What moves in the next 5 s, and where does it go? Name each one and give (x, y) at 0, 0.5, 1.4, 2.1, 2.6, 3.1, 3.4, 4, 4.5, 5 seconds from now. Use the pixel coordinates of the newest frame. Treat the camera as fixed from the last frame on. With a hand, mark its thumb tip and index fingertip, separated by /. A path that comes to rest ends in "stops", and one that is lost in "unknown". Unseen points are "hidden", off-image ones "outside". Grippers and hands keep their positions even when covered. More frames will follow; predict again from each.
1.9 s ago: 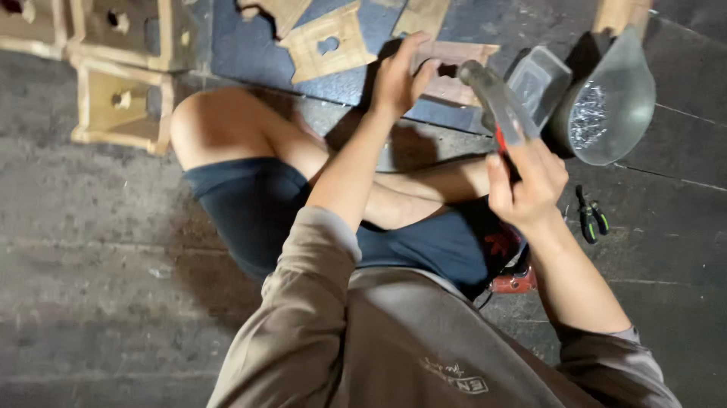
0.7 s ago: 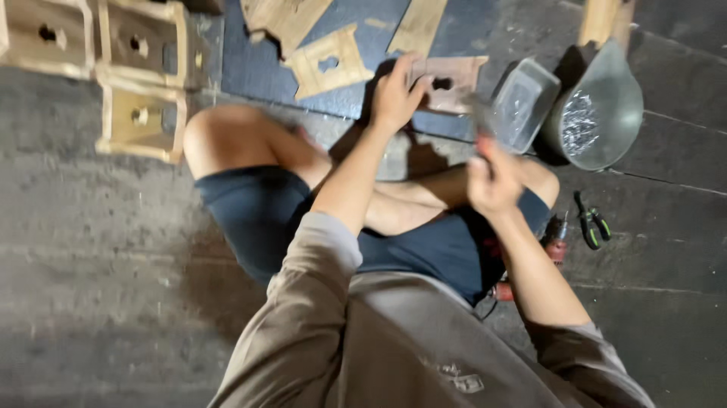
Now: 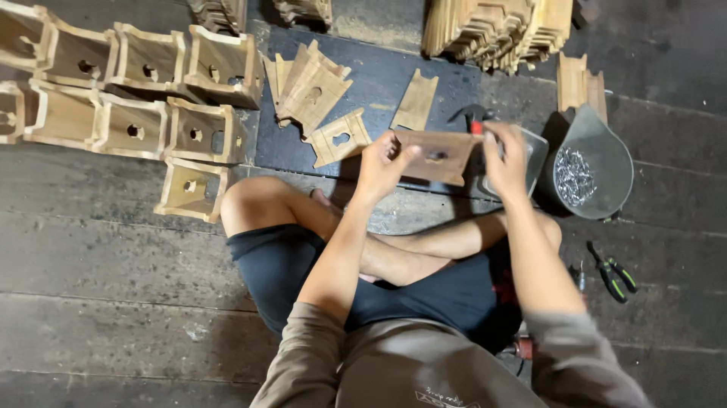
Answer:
joined wooden panels with dark keyhole face: (437, 156) (430, 157) (340, 185) (349, 222) (361, 204) (397, 150) (445, 145) (422, 136) stops
plain light wooden panel: (415, 102) (415, 102) (410, 106) (458, 119) (418, 155) (423, 168) (443, 169) (418, 157) stops
left hand: (416, 148)/(407, 146) (414, 166)/(407, 142) (352, 218)/(315, 165) (372, 255)/(328, 190) (383, 240)/(337, 168) (397, 185)/(383, 121) (425, 174)/(446, 123) (403, 154)/(391, 137) (400, 153)/(385, 127) (391, 152)/(371, 136)
right hand: (488, 134)/(483, 123) (420, 198)/(423, 186) (415, 141)/(404, 91) (440, 142)/(454, 124) (426, 160)/(419, 154) (436, 173)/(436, 172) (444, 174)/(472, 132) (437, 160)/(445, 145) (450, 158)/(451, 150) (449, 156)/(451, 152)

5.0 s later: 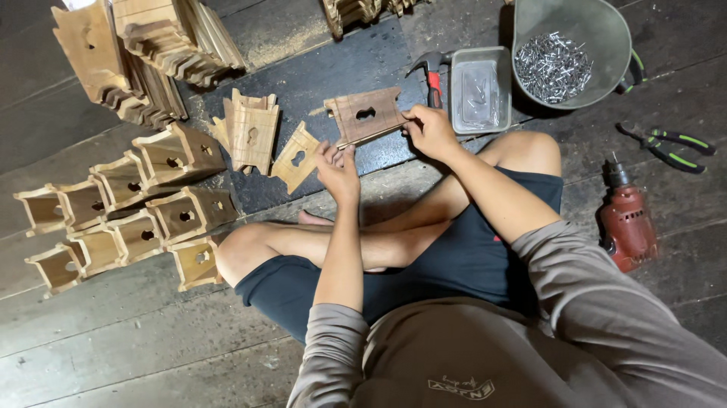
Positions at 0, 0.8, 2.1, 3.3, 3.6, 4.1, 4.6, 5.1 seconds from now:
left hand: (350, 147)/(326, 142) (355, 148)/(335, 144) (382, 134)/(369, 134) (382, 135)/(370, 132) stops
right hand: (406, 123)/(403, 119) (408, 124)/(408, 121) (410, 126)/(409, 122) (470, 106)/(472, 102) (474, 91)/(471, 93) (413, 114)/(396, 118) (410, 119)/(400, 109) (404, 119)/(396, 112)

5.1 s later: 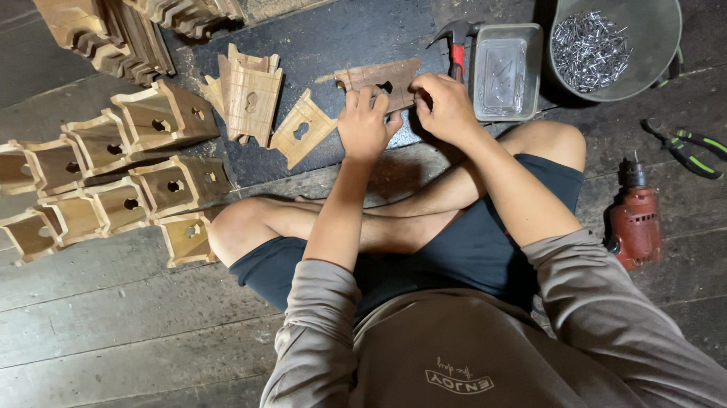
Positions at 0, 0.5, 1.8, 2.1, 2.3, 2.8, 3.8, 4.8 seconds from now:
claw hammer with red and black handle: (458, 54) (458, 54) (457, 57) (457, 57) (457, 50) (453, 96) (436, 119) (439, 111)
right hand: (422, 98)/(414, 89) (422, 104)/(411, 94) (449, 107)/(459, 72) (451, 105)/(461, 63) (455, 83)/(464, 59) (460, 120)/(460, 93) (444, 142)/(443, 119) (446, 135)/(446, 113)

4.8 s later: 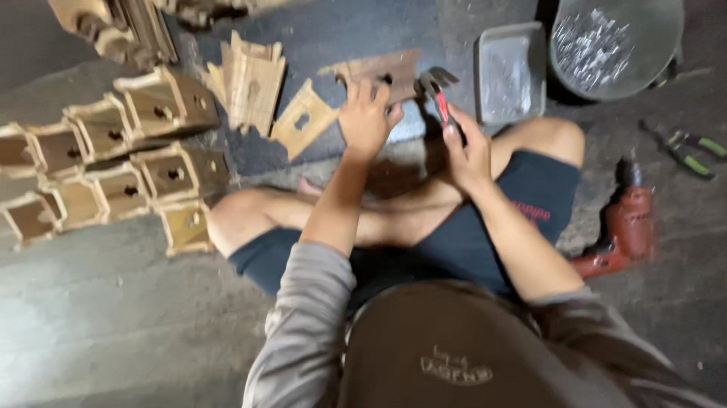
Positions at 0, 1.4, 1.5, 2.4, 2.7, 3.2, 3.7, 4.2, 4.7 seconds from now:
claw hammer with red and black handle: (442, 105) (466, 109) (456, 95) (443, 65) stops
clear rectangular plastic tub: (511, 74) (511, 74) (511, 74) (511, 74) (511, 74) (511, 74) (511, 74) (496, 75) (488, 86)
left hand: (397, 108)/(385, 96) (393, 109)/(386, 95) (381, 118)/(376, 99) (379, 123)/(369, 116) stops
right hand: (448, 128)/(448, 107) (470, 131)/(472, 108) (458, 124)/(461, 99) (483, 97)/(489, 92) (488, 99)/(496, 94) (477, 102)/(477, 94) (473, 113)/(473, 99) (476, 119)/(484, 101) (474, 133)/(477, 105)

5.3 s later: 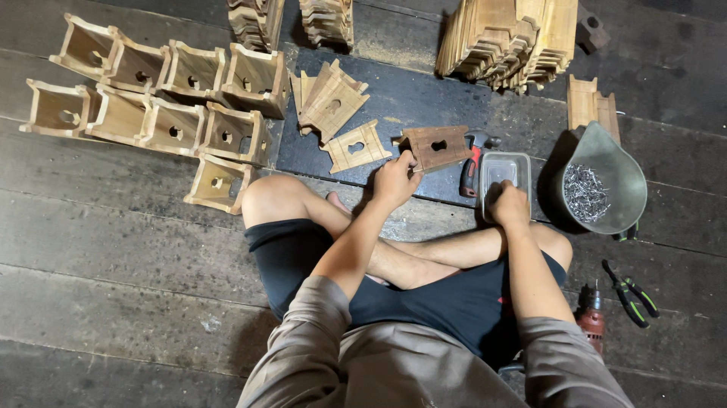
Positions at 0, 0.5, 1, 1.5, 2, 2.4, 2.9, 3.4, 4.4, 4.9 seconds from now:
small metal nail: hidden hidden hidden hidden hidden (463, 176) (443, 170) (436, 172) (427, 170) (423, 169)
left hand: (419, 176)/(413, 166) (421, 176)/(415, 166) (420, 177)/(415, 166) (421, 176)/(415, 166) (421, 176)/(414, 166) (424, 174)/(414, 165) (439, 170)/(440, 162) (435, 169)/(429, 167) (427, 177)/(414, 171) (422, 176)/(414, 170)
right hand: (495, 207)/(499, 190) (487, 212)/(486, 193) (490, 203)/(487, 188) (483, 205)/(485, 184) (488, 197)/(487, 180) (469, 173)/(491, 157) (451, 172)/(469, 156) (438, 176)/(441, 169) (437, 161)/(437, 164) (431, 165)/(431, 163)

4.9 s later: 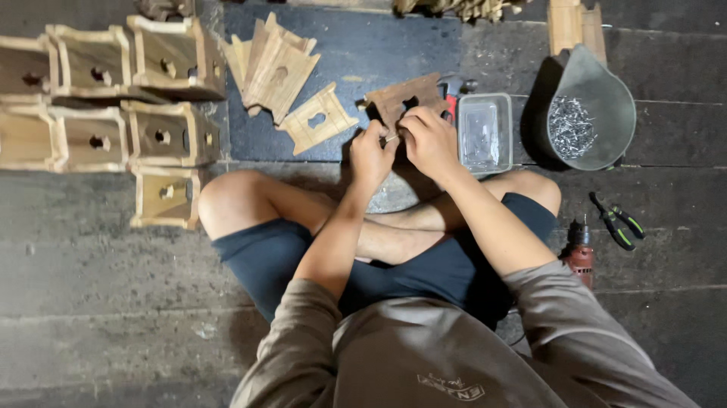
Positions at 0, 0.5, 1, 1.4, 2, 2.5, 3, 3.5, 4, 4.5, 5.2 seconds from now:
claw hammer with red and black handle: (451, 104) (450, 105) (474, 113) (440, 136) (444, 146) (470, 136) (460, 160) (437, 148) (448, 134) (436, 142) (454, 140)
left hand: (395, 140)/(385, 135) (401, 130)/(397, 126) (403, 129)/(401, 126) (400, 129)/(398, 127) (400, 129)/(397, 128) (400, 141)/(384, 129) (396, 138)/(385, 135) (396, 140)/(385, 139) stops
right hand: (403, 128)/(402, 127) (435, 140)/(452, 117) (468, 124)/(482, 106) (443, 155)/(446, 133) (444, 164)/(448, 144) (464, 153)/(475, 132) (457, 173)/(469, 153) (436, 161)/(445, 139) (451, 148)/(458, 124) (437, 155)/(442, 137) (452, 156)/(459, 135)

